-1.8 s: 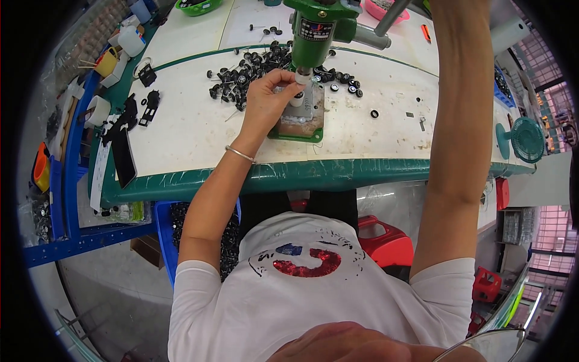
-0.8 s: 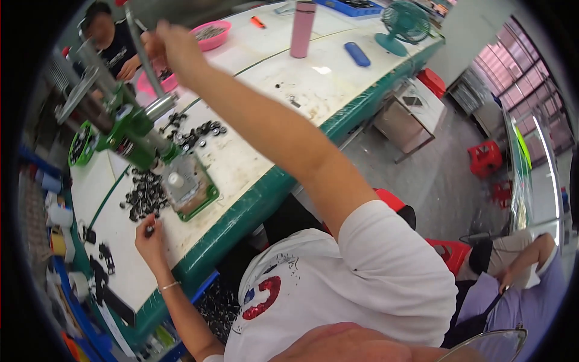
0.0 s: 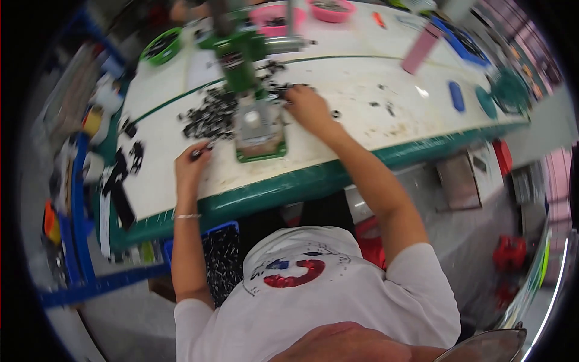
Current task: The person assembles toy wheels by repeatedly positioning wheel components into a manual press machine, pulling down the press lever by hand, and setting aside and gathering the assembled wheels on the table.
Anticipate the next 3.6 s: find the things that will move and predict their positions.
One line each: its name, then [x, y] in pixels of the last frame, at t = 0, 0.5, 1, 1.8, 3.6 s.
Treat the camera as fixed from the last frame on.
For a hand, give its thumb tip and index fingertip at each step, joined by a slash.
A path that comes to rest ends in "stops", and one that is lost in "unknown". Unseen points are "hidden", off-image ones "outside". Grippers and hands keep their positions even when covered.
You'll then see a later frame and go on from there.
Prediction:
bunch of black toy wheels on axles: [195, 154] [208, 149] [213, 136] [235, 116] [231, 115]
left hand: [208, 154]/[206, 144] [223, 143]/[222, 135] [234, 127]/[231, 123] [256, 110]/[254, 106] [248, 108]/[247, 99]
right hand: [288, 105]/[288, 100] [259, 112]/[259, 109] [256, 117]/[255, 111] [295, 61]/[289, 53] unknown

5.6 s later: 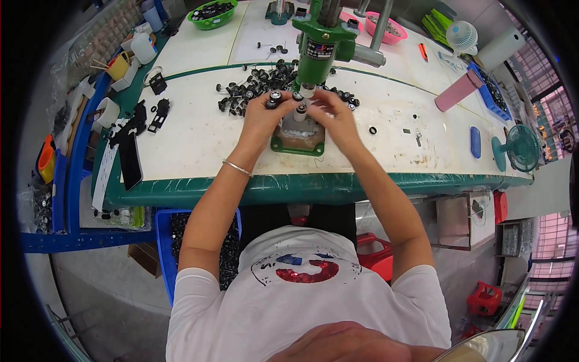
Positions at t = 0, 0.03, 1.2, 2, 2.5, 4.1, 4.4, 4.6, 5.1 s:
metal press lever: [382, 25] [382, 25] hidden [382, 20] [378, 28] [378, 28] [380, 28] [382, 31] [395, 50]
bunch of black toy wheels on axles: [273, 100] [275, 99] [285, 95] [284, 99] [229, 114] [283, 98] stops
left hand: [295, 102]/[292, 98] [298, 102]/[294, 99] [306, 102]/[302, 98] [292, 95]/[292, 85] [245, 116]/[241, 114] [309, 103]/[302, 97] [311, 100]/[305, 95] [309, 103]/[303, 97] [307, 104]/[300, 99]

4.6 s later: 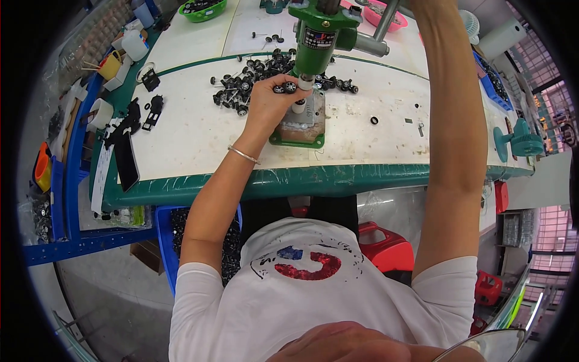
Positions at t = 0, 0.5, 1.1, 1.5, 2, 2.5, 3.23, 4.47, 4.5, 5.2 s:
metal press lever: [387, 18] [417, 42] [386, 22] [384, 15] stops
bunch of black toy wheels on axles: [285, 88] [284, 90] [261, 97] [236, 113] [233, 123] [249, 105] [257, 95] [253, 99] [253, 99] [247, 109]
black toy wheel: hidden hidden hidden hidden [345, 85] [299, 97] stops
left hand: [309, 94]/[302, 87] [306, 95]/[299, 89] [260, 77]/[263, 70] [255, 120]/[251, 111] [247, 111]/[247, 113] [270, 104]/[269, 97] [281, 93]/[275, 89] [280, 99]/[276, 95] [279, 98]/[275, 95] [263, 99]/[260, 94]

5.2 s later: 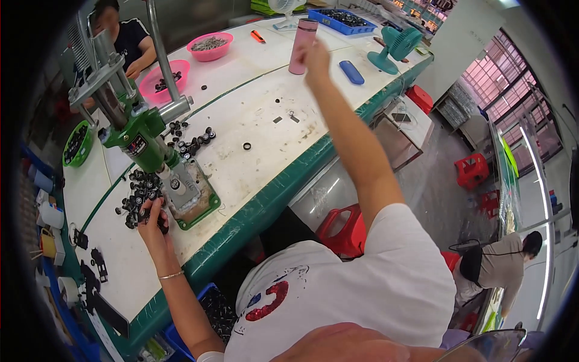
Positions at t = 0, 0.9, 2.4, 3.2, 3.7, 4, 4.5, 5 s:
metal press lever: [160, 50] [160, 50] [160, 50] [177, 69] hidden hidden hidden [167, 46]
bunch of black toy wheels on axles: [152, 215] [159, 213] [152, 207] [156, 181] [157, 181] [157, 183] [155, 188] [150, 207]
left hand: [156, 199]/[153, 196] [165, 196]/[162, 193] [164, 193]/[161, 191] [177, 169]/[173, 166] [177, 172]/[173, 170] [177, 174]/[171, 171] [172, 175]/[165, 170] [139, 193]/[140, 183]
right hand: [299, 44]/[306, 36] [218, 132]/[217, 126] [186, 179]/[180, 160] outside unknown

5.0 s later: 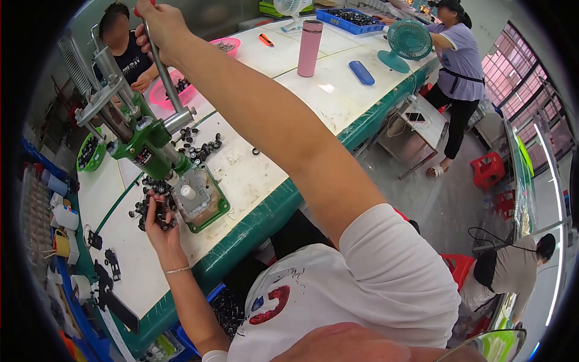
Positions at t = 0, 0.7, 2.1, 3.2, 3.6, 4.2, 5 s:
metal press lever: [161, 65] [165, 81] stops
bunch of black toy wheels on axles: [161, 214] [150, 246] hidden hidden hidden hidden hidden
black toy wheel: hidden hidden hidden [209, 144] [215, 142] [187, 181] hidden
black toy wheel: [164, 236] [164, 236] [164, 236] hidden hidden [161, 213] hidden
left hand: [151, 200]/[151, 191] [134, 235]/[133, 225] [170, 324]/[167, 321] [158, 235]/[157, 234] [166, 242]/[160, 234] [164, 215]/[162, 204] [184, 221]/[181, 215]
right hand: [143, 3]/[138, 18] [222, 124]/[218, 130] [218, 144]/[214, 143] [213, 150]/[210, 144] [220, 149]/[216, 140] [189, 174]/[188, 171] [184, 187]/[182, 182]

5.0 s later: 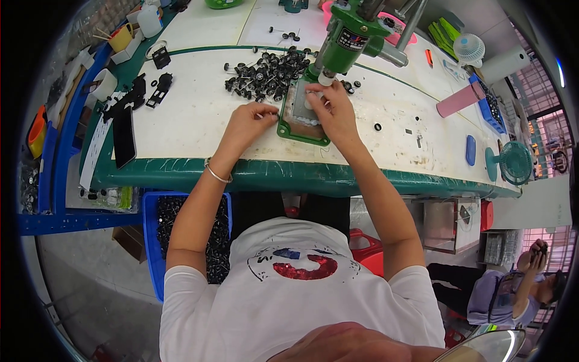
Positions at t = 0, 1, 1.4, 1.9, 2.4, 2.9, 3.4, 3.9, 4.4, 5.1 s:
black toy wheel with axle: hidden [252, 97] [249, 107] [243, 114] [239, 121] [234, 126] [233, 135] [231, 138] [236, 132] [228, 57]
left hand: [275, 117]/[275, 110] [251, 102]/[247, 100] [247, 111]/[247, 102] [242, 117]/[241, 114] [239, 126]/[239, 122] [235, 133]/[235, 129] [232, 141]/[233, 137] [232, 140]/[232, 136] [241, 134]/[241, 129] [227, 64]/[227, 56]
right hand: [314, 95]/[312, 89] [349, 119]/[349, 107] [350, 123]/[349, 116] [361, 107]/[362, 100] [361, 97]/[365, 90] [365, 83]/[369, 76] [335, 51]/[335, 44] [328, 47]/[329, 50] [338, 58]/[332, 54] [385, 89]/[380, 86]

